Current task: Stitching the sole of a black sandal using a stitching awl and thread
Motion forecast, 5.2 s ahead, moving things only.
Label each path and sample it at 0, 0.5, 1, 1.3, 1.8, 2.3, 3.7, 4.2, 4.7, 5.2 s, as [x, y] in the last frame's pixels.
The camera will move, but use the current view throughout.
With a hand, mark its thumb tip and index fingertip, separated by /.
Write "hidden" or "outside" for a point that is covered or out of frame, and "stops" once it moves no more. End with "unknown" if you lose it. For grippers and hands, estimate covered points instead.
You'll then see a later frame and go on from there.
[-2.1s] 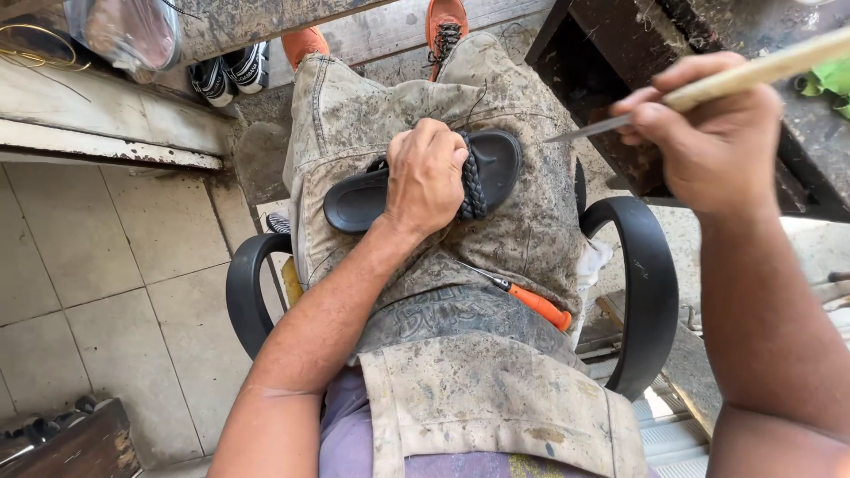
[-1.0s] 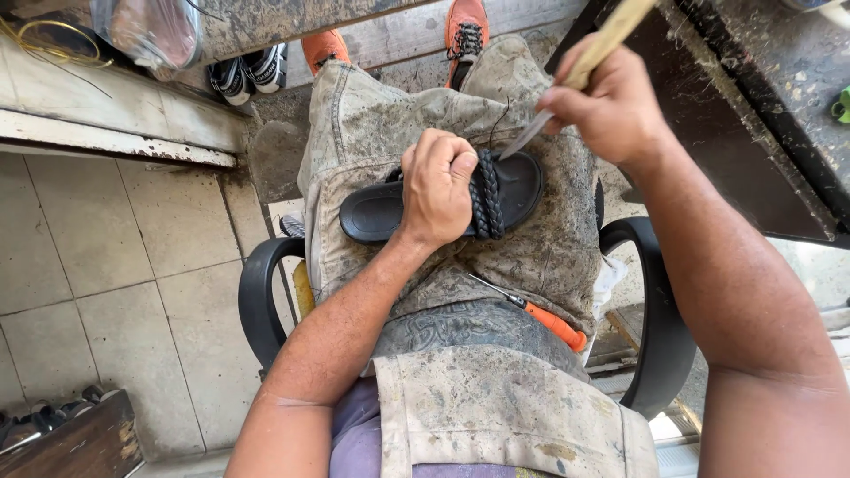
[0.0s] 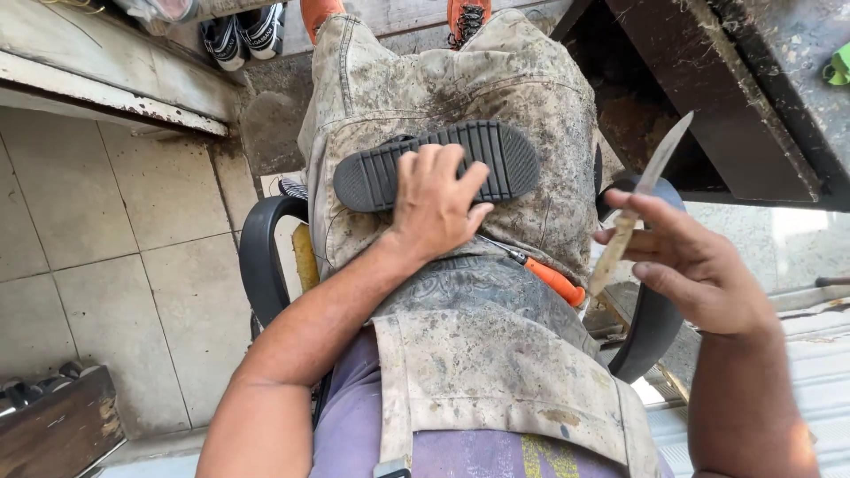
knife with pale wooden handle: [637, 202] [536, 227] [522, 215] [561, 231] outside hidden outside stops
thin black thread: hidden hidden hidden hidden hidden hidden [768, 119] [708, 69] [404, 195] hidden
left hand: [495, 208]/[474, 175] [505, 179]/[491, 185] [507, 179]/[493, 185] [473, 148]/[476, 153] [344, 173]/[342, 179] [314, 235]/[283, 183] unknown
right hand: [639, 272]/[637, 200] [547, 241]/[537, 212] [530, 226]/[519, 203] [579, 254]/[566, 230] outside [654, 166]/[665, 134] outside outside [551, 233]/[566, 232] [821, 465]/[744, 413]

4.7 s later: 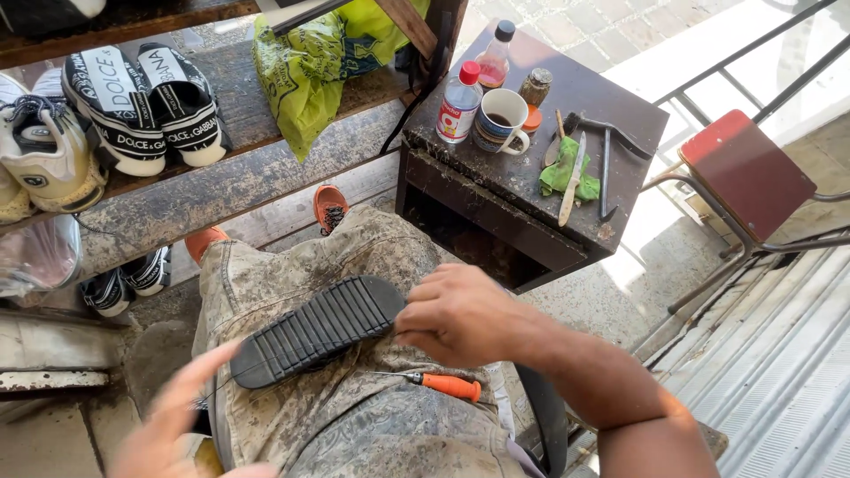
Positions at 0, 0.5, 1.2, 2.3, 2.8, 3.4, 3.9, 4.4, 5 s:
black sandal with braided straps: [319, 332] [319, 332] [319, 332] [357, 307] [385, 289] [314, 308] [302, 327] [328, 322] [348, 309]
orange-handled stitching awl: [436, 382] [436, 382] [427, 378] [463, 370] [474, 347] [416, 333] [381, 350] [423, 332] [424, 331]
thin black thread: [299, 365] hidden hidden hidden outside stops
left hand: [322, 462]/[283, 324] [252, 473]/outside [274, 390]/[242, 332] [345, 303]/[347, 273] [407, 314]/[393, 253] [295, 319]/[274, 243] [278, 356]/[275, 263] [301, 351]/[316, 248] [324, 317]/[341, 241]
right hand: [391, 339]/[405, 336] [479, 383]/[483, 387] [432, 370]/[434, 354] [466, 374]/[439, 340] [469, 372]/[461, 324] [423, 360]/[405, 314] [391, 365]/[371, 335] [432, 346]/[412, 321] [427, 351]/[419, 320]

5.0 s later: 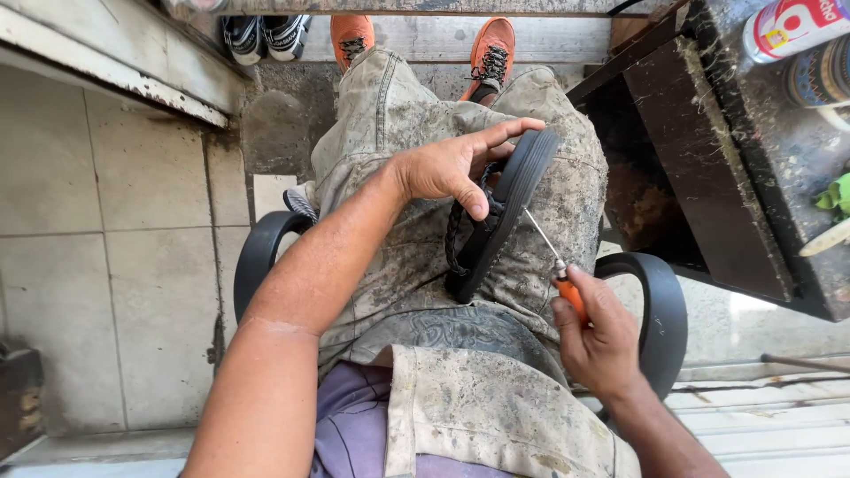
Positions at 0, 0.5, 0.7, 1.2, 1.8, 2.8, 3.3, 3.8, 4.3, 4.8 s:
black sandal with braided straps: [502, 215] [506, 211] [518, 217] [522, 213] [516, 208] [524, 206] [535, 203] stops
orange-handled stitching awl: [564, 281] [582, 277] [625, 270] [614, 265] [601, 256] [607, 233] [600, 219] stops
thin black thread: [348, 410] [348, 410] [348, 410] [348, 410] [348, 410] [348, 410] [334, 248] [336, 303] [418, 307] [488, 299]
left hand: [484, 219]/[541, 129] [492, 208]/[543, 126] [505, 218]/[555, 134] [500, 207]/[551, 127] [496, 195]/[545, 121] [525, 219]/[533, 100] [358, 282]/[453, 260] [315, 391]/[327, 388] [290, 308]/[294, 300] [469, 315]/[473, 307]
right hand: [558, 305]/[570, 270] [584, 296]/[582, 255] [633, 285]/[618, 249] [612, 265]/[605, 237] [596, 252]/[592, 224] [596, 218]/[593, 213] [578, 295]/[579, 232] [543, 472]/outside [560, 342]/[559, 331] [509, 302]/[505, 300]

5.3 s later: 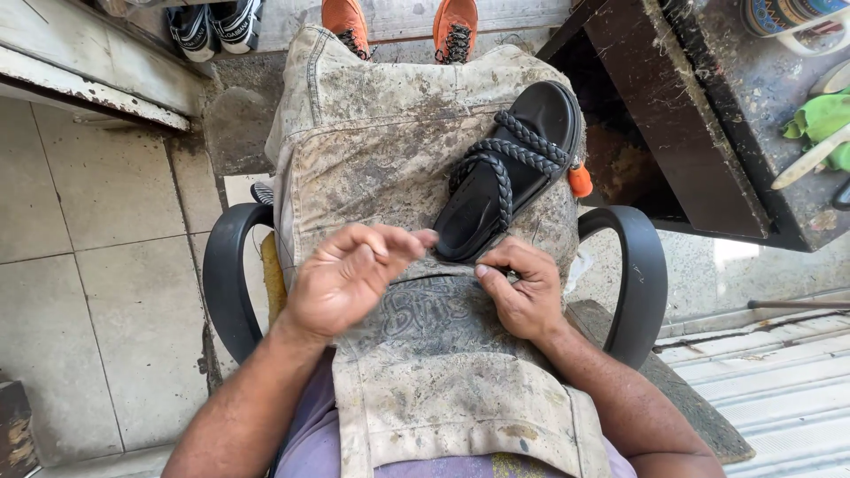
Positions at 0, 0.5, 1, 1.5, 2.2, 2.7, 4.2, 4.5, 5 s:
black sandal with braided straps: [511, 171] [511, 171] [518, 166] [501, 198] [507, 207] [524, 184] [515, 206] [514, 190] [518, 168]
orange-handled stitching awl: [579, 179] [579, 180] [577, 189] [560, 238] [574, 243] [590, 222] hidden hidden hidden
thin black thread: [454, 255] [519, 241] [469, 213] [309, 267] [319, 271] [319, 272] [342, 268] [337, 264] [312, 256]
left hand: [376, 248]/[387, 259] [492, 227]/[509, 221] [459, 191]/[496, 188] [417, 270]/[482, 211] [466, 326]/[508, 233] [478, 259]/[483, 205] [489, 313]/[506, 230] [496, 315]/[504, 224] [453, 243]/[455, 157]
right hand: [477, 263]/[476, 263] [568, 199]/[582, 174] [554, 193]/[560, 180] [537, 245]/[553, 243] [540, 246]/[565, 252] [560, 210]/[574, 213] [548, 258]/[576, 266] [550, 231]/[577, 242] [564, 179]/[576, 175]

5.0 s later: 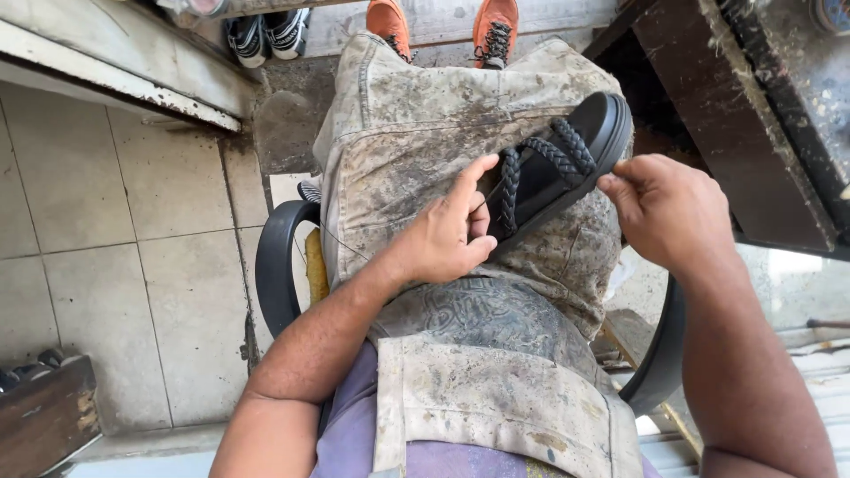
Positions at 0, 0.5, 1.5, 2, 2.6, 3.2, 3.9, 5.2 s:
black sandal with braided straps: [555, 170] [557, 151] [540, 173] [540, 173] [552, 164] [523, 216] [536, 200] [508, 160]
orange-handled stitching awl: hidden [653, 215] [653, 215] [653, 215] [626, 176] [633, 260] [649, 277] [768, 198]
thin black thread: [352, 250] [316, 275] [464, 288] [474, 236] [359, 223] [392, 221] [433, 227] [637, 159]
left hand: [487, 242]/[493, 157] [486, 247]/[520, 151] [311, 221]/[287, 189] [421, 228]/[426, 233] [509, 171]/[530, 186] [429, 295]/[506, 248] [484, 313]/[513, 235] [513, 188]/[483, 159]
right hand: [602, 182]/[615, 178] [526, 209]/[534, 180] [508, 275]/[498, 279] [534, 252]/[537, 262] [598, 163]/[608, 158] [557, 266]/[578, 261] [562, 249]/[582, 251] [722, 210]/[772, 222]

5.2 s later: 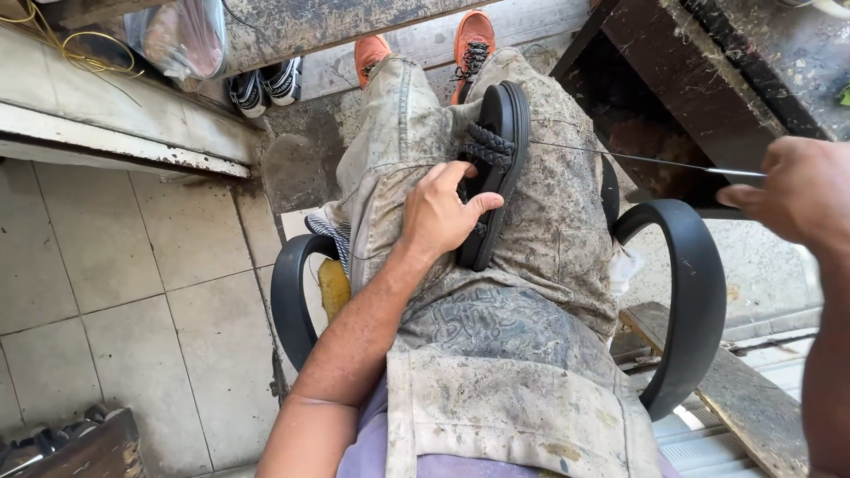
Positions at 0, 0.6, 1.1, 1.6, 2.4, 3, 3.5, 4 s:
orange-handled stitching awl: [757, 175] [707, 179] [586, 144] [802, 198] outside [728, 233] [629, 334] [576, 218]
thin black thread: [618, 155] [585, 161] [532, 140] [610, 157] [610, 170] [565, 143] stops
left hand: [502, 199]/[472, 175] [441, 214]/[422, 242] [403, 241]/[377, 268] [354, 289]/[327, 316] [389, 206]/[321, 121] [489, 179]/[488, 83] [487, 153]/[504, 76] [478, 145]/[501, 85]
right hand: [718, 192]/[770, 198] [658, 200]/[680, 175] [563, 155]/[587, 172] [740, 171]/[738, 185] [748, 196]/[764, 169] [690, 179]/[685, 153] [658, 305]/[654, 279] [577, 245]/[574, 201]

